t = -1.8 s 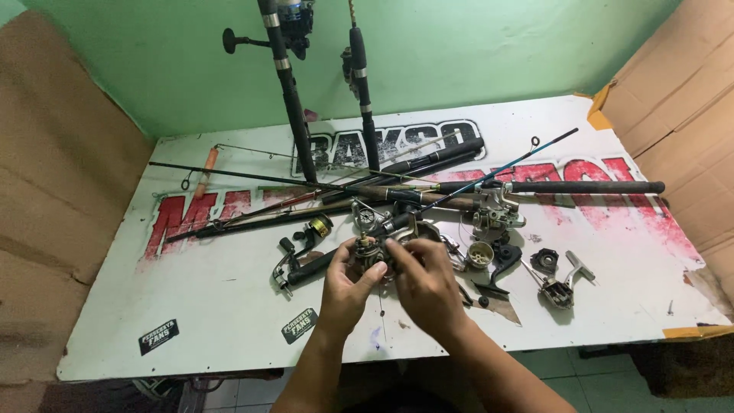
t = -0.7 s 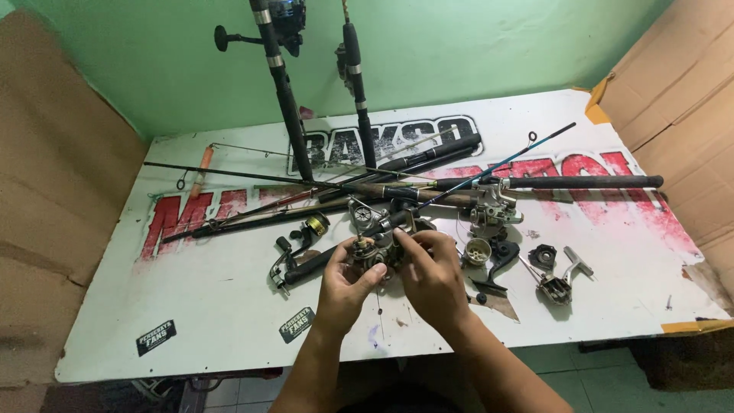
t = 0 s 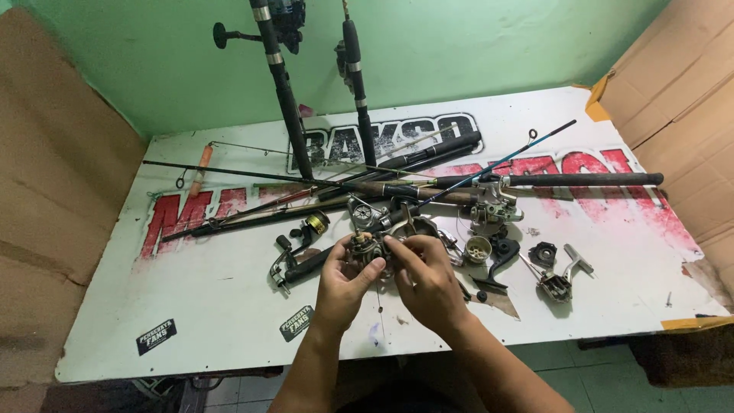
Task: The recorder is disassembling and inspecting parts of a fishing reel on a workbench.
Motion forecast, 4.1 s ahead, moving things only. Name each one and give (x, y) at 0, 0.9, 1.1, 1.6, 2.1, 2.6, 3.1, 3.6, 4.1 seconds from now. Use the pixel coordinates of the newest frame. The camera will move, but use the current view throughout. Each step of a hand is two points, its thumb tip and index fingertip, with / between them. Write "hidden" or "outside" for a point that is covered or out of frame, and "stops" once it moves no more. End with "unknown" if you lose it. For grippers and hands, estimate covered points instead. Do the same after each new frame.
left hand: (381, 263)/(369, 238) (371, 260)/(368, 233) (365, 257)/(368, 232) (368, 257)/(364, 235) (371, 255)/(360, 230) (371, 255)/(354, 225) (390, 280)/(377, 242) (374, 273)/(371, 240) (373, 265)/(372, 232)
right hand: (403, 264)/(387, 238) (395, 267)/(385, 242) (392, 274)/(383, 246) (394, 268)/(381, 245) (393, 271)/(379, 245) (386, 279)/(371, 255) (403, 256)/(388, 231) (402, 261)/(386, 236) (392, 266)/(381, 238)

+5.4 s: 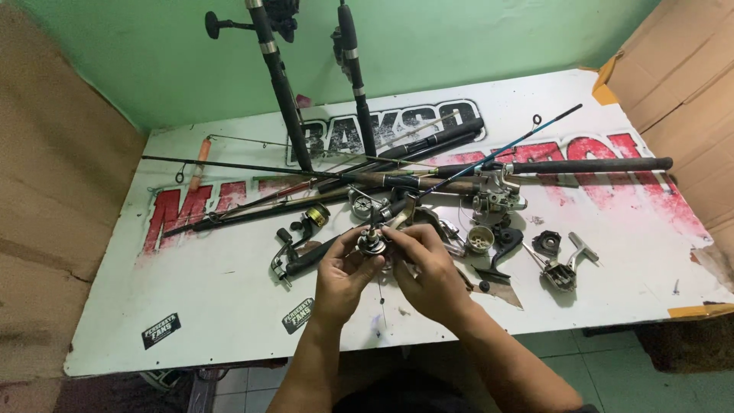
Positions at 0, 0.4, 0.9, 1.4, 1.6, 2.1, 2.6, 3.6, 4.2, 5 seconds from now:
left hand: (383, 263)/(370, 230) (374, 256)/(366, 227) (368, 253)/(364, 227) (363, 252)/(362, 227) (362, 251)/(360, 229) (361, 247)/(363, 230) (359, 246)/(362, 228) (366, 246)/(367, 223) (375, 255)/(365, 228) (398, 264)/(374, 234)
right hand: (393, 256)/(381, 228) (404, 242)/(397, 213) (406, 236)/(403, 206) (408, 238)/(403, 210) (400, 248)/(391, 222) (401, 246)/(391, 221) (397, 246)/(387, 222) (408, 244)/(392, 215) (410, 245)/(403, 233) (398, 249)/(400, 231)

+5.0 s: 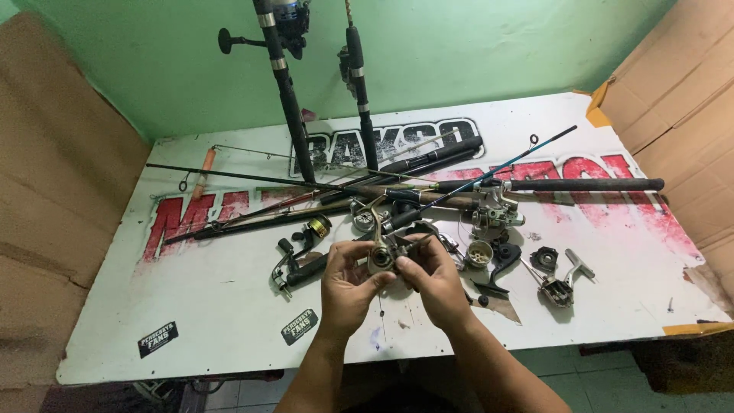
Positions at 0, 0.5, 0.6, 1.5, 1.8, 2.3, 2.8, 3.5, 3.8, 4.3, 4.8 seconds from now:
partly disassembled silver fishing reel body: (381, 255) (373, 252) (370, 251) stops
left hand: (398, 274)/(375, 244) (363, 255)/(366, 243) (364, 258)/(361, 247) (378, 265)/(373, 241) (374, 263)/(367, 238) (379, 264)/(372, 239) (388, 266)/(380, 241) (370, 259)/(369, 240) (373, 258)/(369, 239) (371, 255)/(368, 236) (380, 261)/(385, 245)
right hand: (398, 260)/(401, 241) (419, 245)/(415, 231) (411, 259)/(408, 240) (398, 267)/(385, 247) (401, 265)/(388, 247) (399, 270)/(383, 252) (400, 271)/(379, 247) (398, 278)/(374, 254) (399, 276)/(375, 252) (399, 272)/(376, 248) (392, 274)/(374, 249)

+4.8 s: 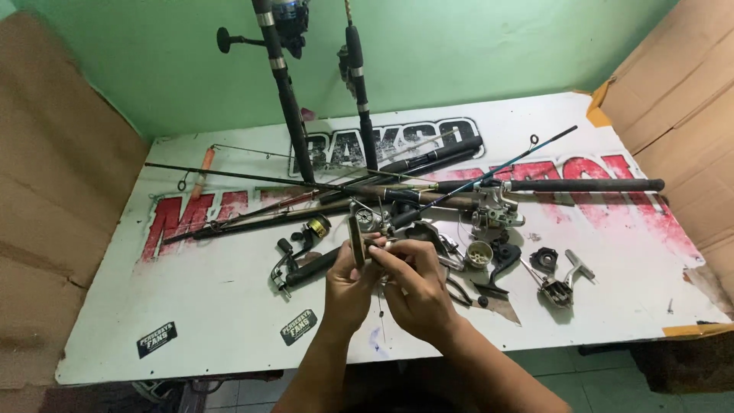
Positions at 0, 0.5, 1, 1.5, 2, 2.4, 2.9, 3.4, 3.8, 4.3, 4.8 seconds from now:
left hand: (380, 261)/(385, 245) (382, 263)/(387, 248) (378, 265)/(382, 250) (376, 264)/(383, 249) (368, 263)/(369, 240) (359, 258)/(363, 233) (366, 260)/(363, 232) (366, 262)/(362, 232) (369, 268)/(362, 232) (371, 260)/(362, 236) (364, 259)/(354, 235)
right hand: (392, 274)/(374, 249) (394, 278)/(378, 252) (396, 280)/(384, 254) (393, 286)/(375, 257) (394, 280)/(377, 256) (394, 278)/(377, 261) (393, 283)/(379, 261) (394, 283)/(380, 260) (401, 267)/(393, 247) (401, 273)/(377, 250) (396, 279)/(375, 257)

